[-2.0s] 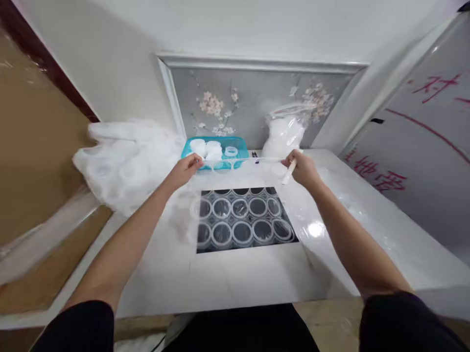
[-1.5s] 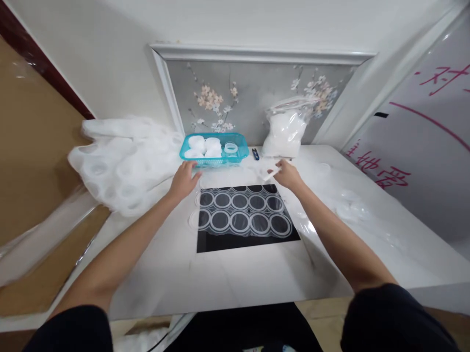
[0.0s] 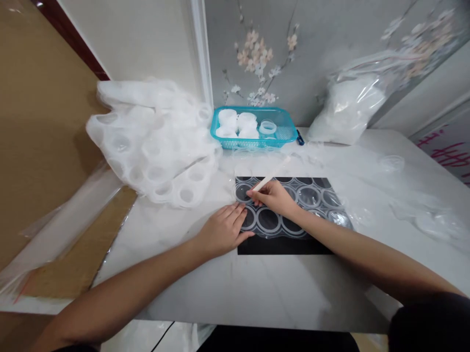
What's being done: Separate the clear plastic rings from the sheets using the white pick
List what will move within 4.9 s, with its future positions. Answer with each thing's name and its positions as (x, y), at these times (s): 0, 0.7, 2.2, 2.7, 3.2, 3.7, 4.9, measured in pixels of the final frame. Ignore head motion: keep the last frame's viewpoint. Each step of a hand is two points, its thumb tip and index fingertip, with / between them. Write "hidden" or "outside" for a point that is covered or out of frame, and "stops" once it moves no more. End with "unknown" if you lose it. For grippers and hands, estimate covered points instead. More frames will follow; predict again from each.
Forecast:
white pick: (263, 183) (263, 199) (278, 219) (319, 188) (316, 192) (373, 169) (347, 190)
left hand: (255, 235)/(247, 212) (257, 240)/(248, 210) (278, 252)/(267, 212) (302, 240)/(286, 209) (300, 239)/(285, 209) (300, 239)/(287, 211) (322, 239)/(308, 208)
right hand: (246, 193)/(250, 199) (248, 204)/(244, 208) (272, 202)/(264, 205) (294, 197)/(293, 202) (293, 200)/(290, 203) (342, 163)/(333, 169) (331, 191)/(317, 188)

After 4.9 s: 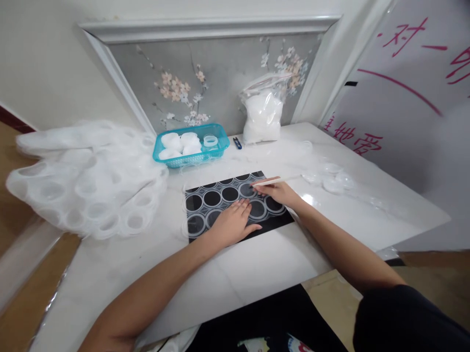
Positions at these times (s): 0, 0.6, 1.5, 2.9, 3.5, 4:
white pick: (267, 182) (267, 182) (284, 182) (318, 163) (294, 197) (319, 169)
left hand: (261, 227)/(250, 205) (261, 226)/(252, 206) (280, 219)/(267, 195) (278, 225)/(266, 198) (290, 244)/(274, 215) (291, 255)/(277, 217)
right hand: (255, 186)/(251, 186) (251, 194)/(248, 195) (269, 187)/(265, 189) (304, 161)/(299, 163) (280, 204)/(278, 206) (303, 175)/(294, 176)

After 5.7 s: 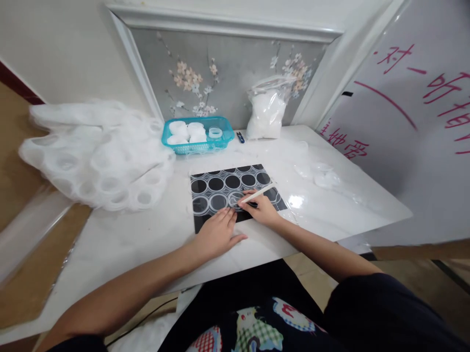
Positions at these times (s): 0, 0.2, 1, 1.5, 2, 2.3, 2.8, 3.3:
white pick: (258, 194) (258, 192) (275, 153) (241, 191) (239, 210) (280, 156) (255, 171) (213, 191)
left hand: (246, 237)/(235, 212) (246, 237)/(236, 213) (248, 248)/(236, 215) (246, 246)/(227, 216) (246, 242)/(225, 217) (246, 241)/(224, 219) (214, 233)/(205, 227) (211, 258)/(210, 240)
right hand: (239, 203)/(236, 205) (240, 203)/(237, 204) (250, 163)/(245, 166) (223, 205)/(221, 207) (223, 212)/(217, 215) (259, 161)/(253, 162) (241, 185)/(241, 187) (197, 207)/(197, 210)

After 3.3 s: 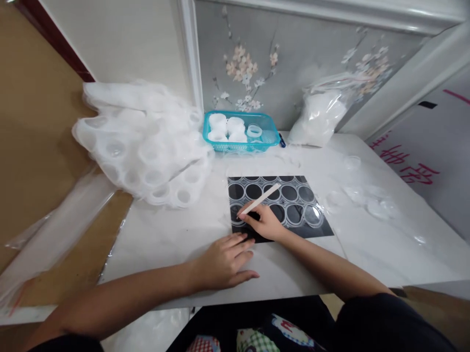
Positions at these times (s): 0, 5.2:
white pick: (260, 200) (356, 184)
clear plastic sheet of rings: (273, 202) (261, 198)
right hand: (242, 215)/(240, 218) (336, 180)/(324, 178)

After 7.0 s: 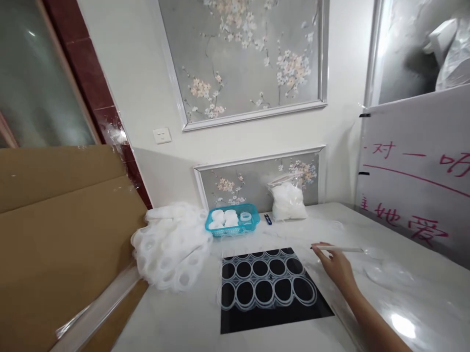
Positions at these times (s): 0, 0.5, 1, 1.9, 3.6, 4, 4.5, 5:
white pick: (339, 248) (267, 261) (246, 257) (261, 229) hidden (282, 261) (281, 260) (279, 274)
clear plastic sheet of rings: (264, 280) (272, 281) (280, 283) (277, 280) (270, 282) (271, 278) stops
right hand: (313, 246)/(311, 247) (250, 271)/(250, 274) (234, 271)/(234, 273) (248, 242)/(246, 246) unknown

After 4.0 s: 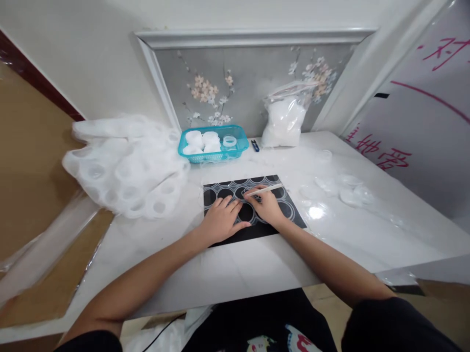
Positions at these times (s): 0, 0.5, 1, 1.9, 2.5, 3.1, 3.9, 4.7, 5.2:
white pick: (264, 190) (262, 189) (258, 201) (280, 186) (275, 189) (302, 179) (290, 193) (345, 165) (340, 166)
clear plastic sheet of rings: (247, 202) (247, 202) (247, 202) (245, 199) (243, 200) (241, 200) (242, 199) (261, 202) (261, 202)
left hand: (250, 225)/(243, 206) (249, 223)/(242, 205) (249, 226)/(241, 206) (267, 218)/(255, 199) (265, 223)/(255, 200) (266, 221)/(256, 198) (288, 223)/(274, 198) (224, 149)/(239, 126) (148, 135)/(227, 127)
right hand: (247, 195)/(244, 197) (244, 197)/(241, 199) (244, 201)/(238, 203) (260, 192)/(256, 193) (258, 194)/(253, 195) (285, 178)/(280, 182) (275, 194)/(269, 196) (314, 161)/(310, 161) (310, 164)/(307, 164)

